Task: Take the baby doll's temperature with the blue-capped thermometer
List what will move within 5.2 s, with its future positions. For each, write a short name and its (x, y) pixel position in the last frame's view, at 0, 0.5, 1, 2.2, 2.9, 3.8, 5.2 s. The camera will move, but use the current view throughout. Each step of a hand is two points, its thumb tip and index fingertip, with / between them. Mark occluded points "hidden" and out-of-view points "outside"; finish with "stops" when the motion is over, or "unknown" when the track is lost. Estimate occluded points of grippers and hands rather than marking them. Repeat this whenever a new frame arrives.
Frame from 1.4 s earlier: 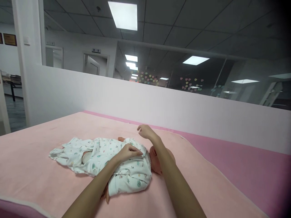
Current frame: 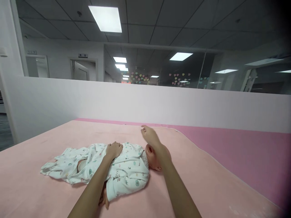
left hand: (121, 145)/(121, 150) (121, 145)/(123, 147) (121, 145)/(122, 149) (121, 145)/(121, 149) (121, 145)/(121, 149) (132, 143)/(134, 143) (135, 144)/(136, 147)
right hand: (143, 131)/(141, 128) (159, 141)/(155, 145) (159, 142)/(155, 145) (160, 142)/(156, 145) (159, 142)/(155, 143) (159, 141)/(156, 144) (136, 150)/(137, 151)

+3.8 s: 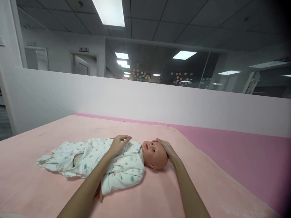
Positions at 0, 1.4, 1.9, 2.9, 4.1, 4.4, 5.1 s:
blue-capped thermometer: hidden hidden hidden (135, 141) (153, 174) (157, 182) hidden
left hand: (129, 139)/(132, 139) (132, 141)/(133, 144) (132, 141)/(134, 144) (121, 139)/(123, 139) (139, 150)/(141, 149) (138, 149)/(139, 150) (135, 146)/(137, 142)
right hand: (157, 139)/(153, 141) (133, 147)/(135, 147) (139, 140)/(138, 143) (150, 142)/(146, 140) unknown

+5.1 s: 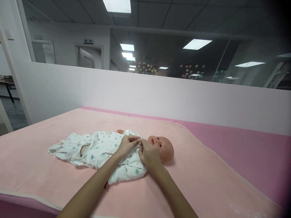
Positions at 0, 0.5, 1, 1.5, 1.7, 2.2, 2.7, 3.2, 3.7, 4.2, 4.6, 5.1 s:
left hand: (140, 140)/(143, 137) (141, 144)/(146, 144) (141, 145)/(145, 147) (140, 143)/(142, 146) (138, 143)/(141, 146) (141, 145)/(143, 145) (140, 147)/(142, 141) (142, 145)/(142, 141) (141, 145)/(143, 140) (129, 142)/(131, 143) (130, 144)/(130, 147) (130, 143)/(130, 146)
right hand: (144, 148)/(139, 144) (143, 148)/(138, 146) (143, 148)/(137, 143) (143, 148)/(136, 143) (142, 148)/(136, 143) (144, 147)/(139, 143) (142, 145)/(141, 143) (146, 145)/(143, 141) (145, 147)/(139, 142) (136, 149)/(134, 145) (129, 148)/(128, 144) (132, 148)/(128, 145)

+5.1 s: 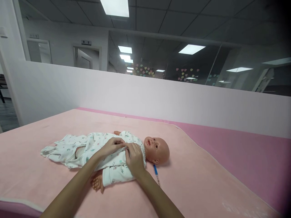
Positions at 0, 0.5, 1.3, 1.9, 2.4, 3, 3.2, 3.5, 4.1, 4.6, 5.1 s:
left hand: (126, 144)/(126, 147) (124, 149)/(126, 148) (125, 145)/(123, 149) (125, 145)/(123, 148) (123, 146)/(124, 147) (123, 143)/(124, 147) (124, 143)/(124, 147) (116, 145)/(117, 147) (116, 141)/(116, 142) stops
right hand: (128, 149)/(124, 146) (129, 148)/(124, 146) (129, 146)/(125, 148) (129, 146)/(125, 147) (129, 149)/(125, 147) (126, 147)/(126, 149) (127, 147)/(126, 148) (127, 146)/(127, 147) (115, 145)/(115, 143) (117, 145)/(115, 146) (117, 144)/(116, 144)

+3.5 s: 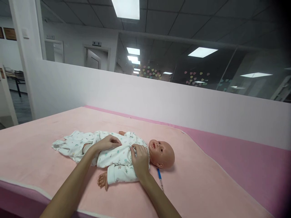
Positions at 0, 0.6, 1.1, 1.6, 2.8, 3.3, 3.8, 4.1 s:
left hand: (121, 145)/(122, 147) (121, 141)/(121, 142) (121, 142)/(122, 143) (121, 143)/(123, 142) (120, 145)/(123, 141) (120, 142)/(124, 138) (121, 142)/(124, 139) (120, 137)/(120, 139)
right hand: (132, 147)/(131, 148) (120, 145)/(120, 143) (122, 145)/(120, 146) (122, 144)/(121, 144) (122, 146)/(121, 142) (120, 146)/(121, 141) (120, 145)/(121, 144) (126, 145)/(123, 143)

